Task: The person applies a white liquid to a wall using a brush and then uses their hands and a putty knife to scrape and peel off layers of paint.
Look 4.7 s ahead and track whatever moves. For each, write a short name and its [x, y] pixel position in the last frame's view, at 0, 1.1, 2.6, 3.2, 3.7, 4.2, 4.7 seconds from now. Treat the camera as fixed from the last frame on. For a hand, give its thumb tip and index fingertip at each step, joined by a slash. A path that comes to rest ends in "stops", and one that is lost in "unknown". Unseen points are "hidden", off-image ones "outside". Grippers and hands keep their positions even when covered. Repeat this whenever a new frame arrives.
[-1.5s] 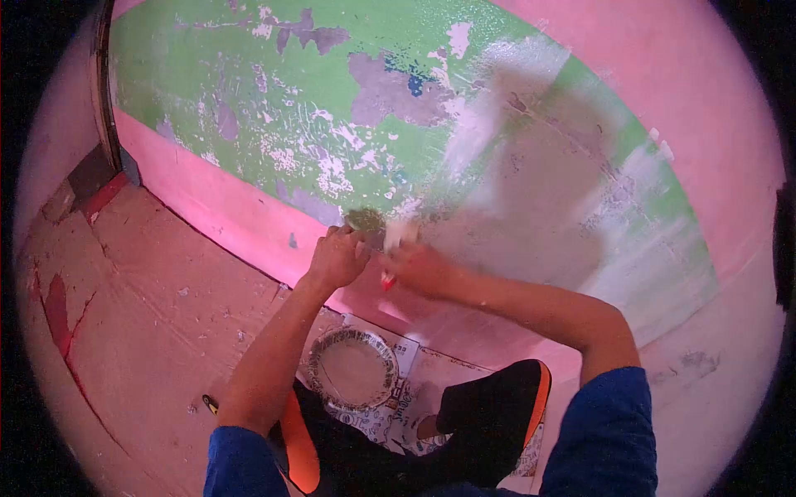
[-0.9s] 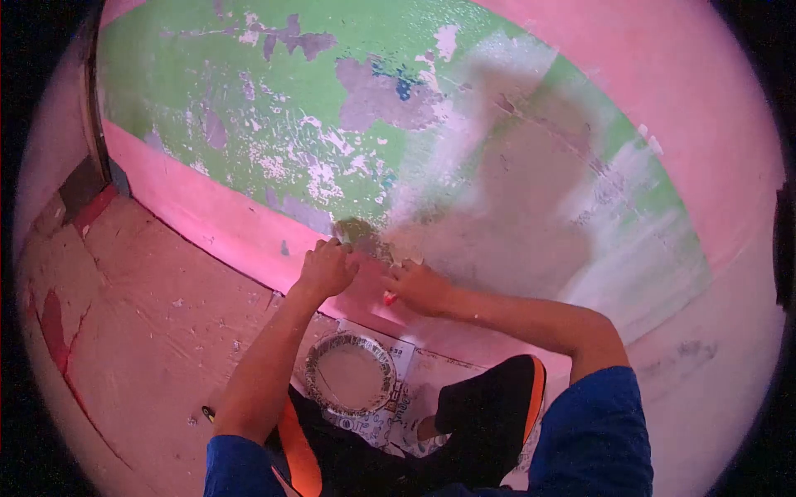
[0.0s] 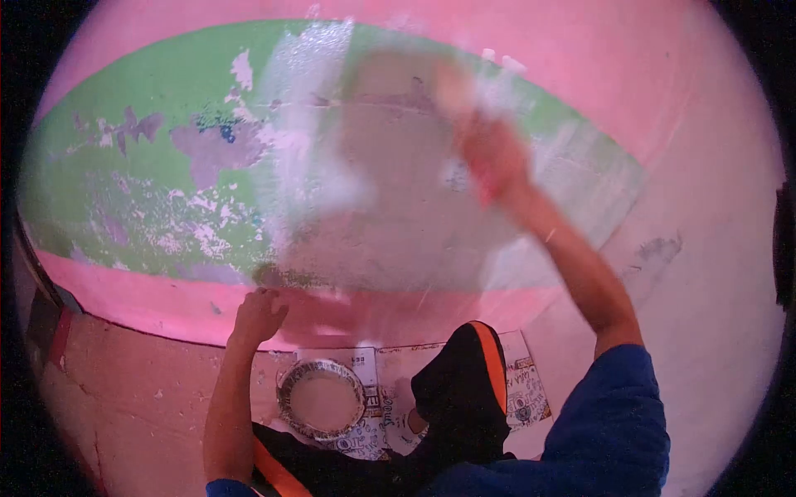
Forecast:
paintbrush with red handle: [468, 128] [412, 231] [355, 385] [402, 333] [585, 145] [555, 193] [508, 273]
left hand: [285, 310]/[277, 296] [325, 312]/[322, 300] [308, 333]/[301, 319] [324, 318]/[325, 303] [386, 327]/[386, 317] [371, 336]/[366, 324] [369, 332]/[365, 320]
right hand: [473, 142]/[468, 131] [422, 249]/[422, 242] [355, 388]/[359, 386] [424, 326]/[420, 326] [596, 153]/[597, 144] [549, 199]/[543, 193] [508, 260]/[501, 253]

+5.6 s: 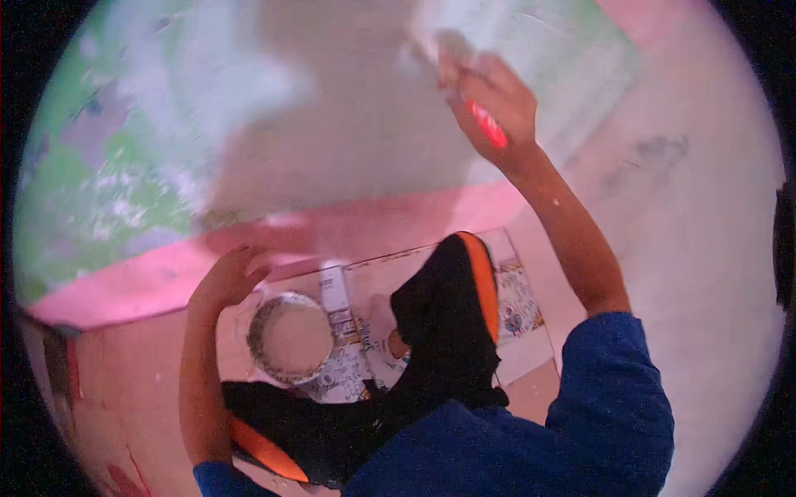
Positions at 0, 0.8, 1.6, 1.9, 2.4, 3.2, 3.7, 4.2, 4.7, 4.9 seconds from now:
paintbrush with red handle: [458, 84] [328, 100] [252, 269] [296, 257] [264, 313] [289, 341] [285, 340] [294, 333] [288, 317] [286, 315]
left hand: [267, 272]/[263, 255] [243, 299]/[232, 281] [225, 301]/[218, 282] [234, 330]/[225, 314] [213, 404]/[198, 384] [235, 469]/[229, 464] [248, 482]/[249, 479] [103, 271]/[102, 272] [87, 262]/[86, 262] [87, 263]/[89, 262]
right hand: [446, 102]/[443, 79] [322, 141]/[315, 119] [259, 281]/[252, 276] [294, 265]/[298, 263] [257, 316]/[259, 307] [278, 343]/[288, 335] [282, 341]/[285, 336] [291, 334]/[293, 328] [287, 317]/[290, 312] [286, 316]/[288, 311]

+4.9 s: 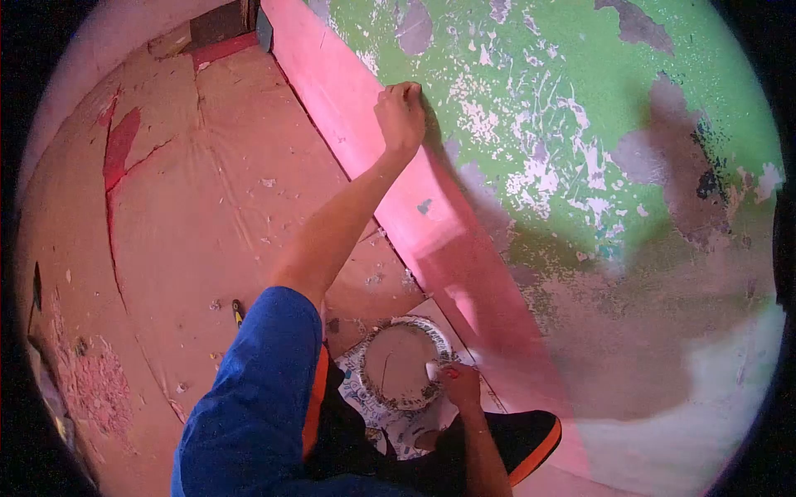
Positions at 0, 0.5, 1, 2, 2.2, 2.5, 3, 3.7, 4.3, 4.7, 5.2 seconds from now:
left hand: [413, 88]/[413, 90] [411, 128]/[414, 120] [370, 123]/[367, 124] [422, 130]/[419, 122] [467, 120]/[467, 109] [533, 136]/[538, 122] [541, 147]/[550, 138] [538, 144]/[551, 136] [533, 184]/[540, 171] [594, 258]/[605, 251] [613, 257]/[629, 254]
right hand: [442, 373]/[445, 370] [439, 373]/[444, 370] [442, 379]/[448, 376] [437, 383]/[442, 379] [436, 383]/[442, 380] [437, 384]/[443, 382] [437, 385]/[443, 383] [440, 384]/[443, 383] [440, 385]/[441, 383] [442, 386]/[442, 383] [449, 389]/[451, 385]

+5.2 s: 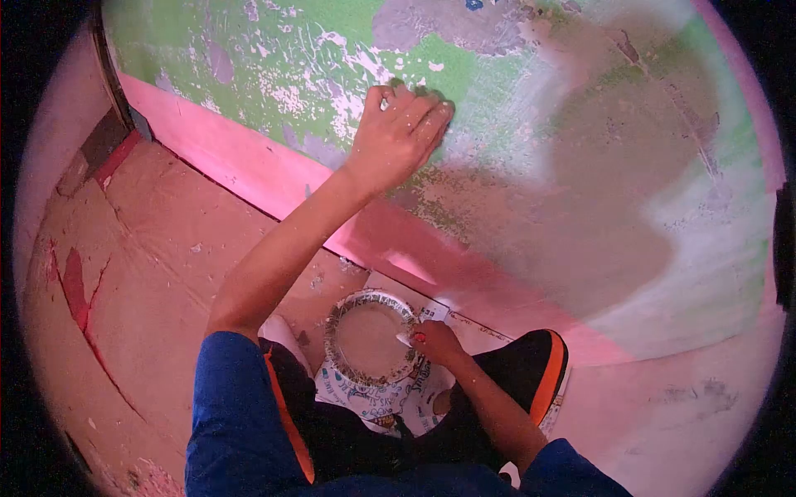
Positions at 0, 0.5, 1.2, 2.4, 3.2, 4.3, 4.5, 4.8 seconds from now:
left hand: [438, 124]/[449, 110] [387, 109]/[391, 96] [404, 176]/[411, 162] [369, 133]/[376, 118] [255, 50]/[250, 47] [245, 48]/[240, 49] [246, 44]/[239, 42] [244, 43]/[228, 40]

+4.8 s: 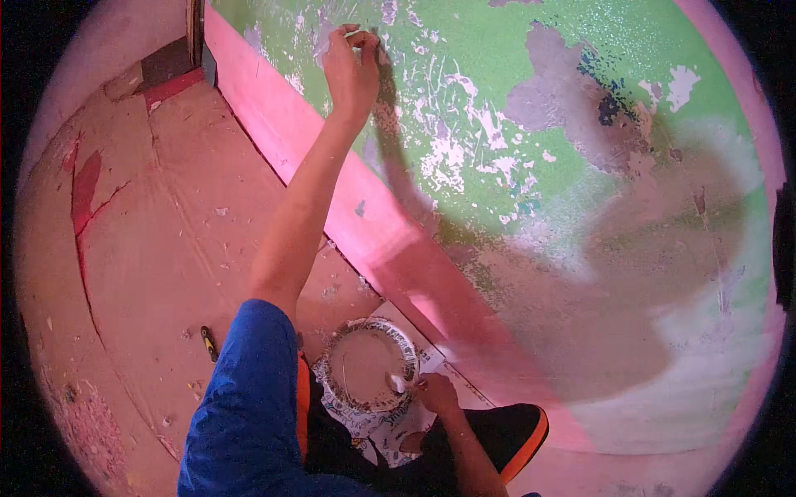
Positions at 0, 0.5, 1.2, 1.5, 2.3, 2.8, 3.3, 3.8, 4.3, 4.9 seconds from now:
left hand: [371, 42]/[357, 31] [358, 47]/[349, 37] [369, 41]/[359, 29] [320, 50]/[311, 49] [353, 54]/[354, 50] [334, 60]/[331, 63] [356, 47]/[354, 43] [343, 79]/[340, 72] [401, 115]/[395, 114] [412, 111]/[424, 98]

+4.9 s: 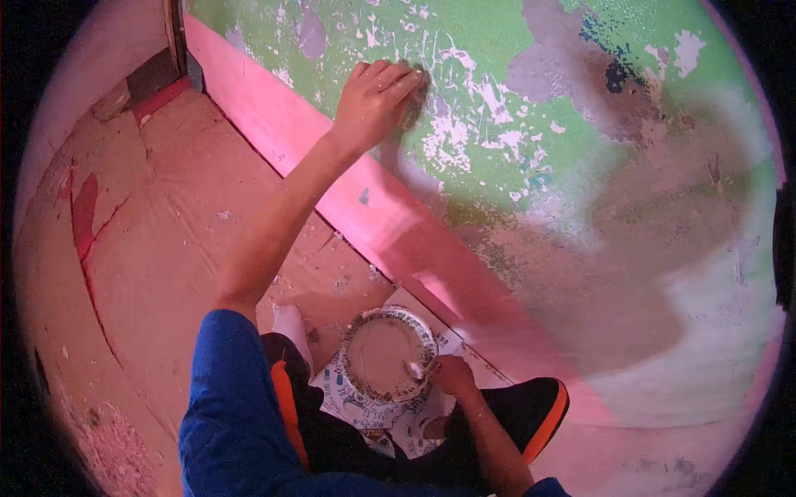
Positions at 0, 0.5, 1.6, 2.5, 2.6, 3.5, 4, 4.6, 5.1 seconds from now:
left hand: [408, 91]/[420, 76] [409, 120]/[418, 109] [394, 105]/[397, 94] [410, 109]/[414, 103] [407, 109]/[412, 101] [364, 92]/[362, 82] [394, 227]/[395, 216] [369, 238]/[371, 231] [364, 235]/[358, 239]
right hand: [429, 372]/[435, 368] [429, 373]/[435, 369] [430, 371]/[436, 369] [431, 372]/[436, 368] [430, 373]/[436, 369] [432, 372]/[436, 368] [417, 375]/[425, 370] [392, 380]/[401, 370] [400, 378]/[409, 367]

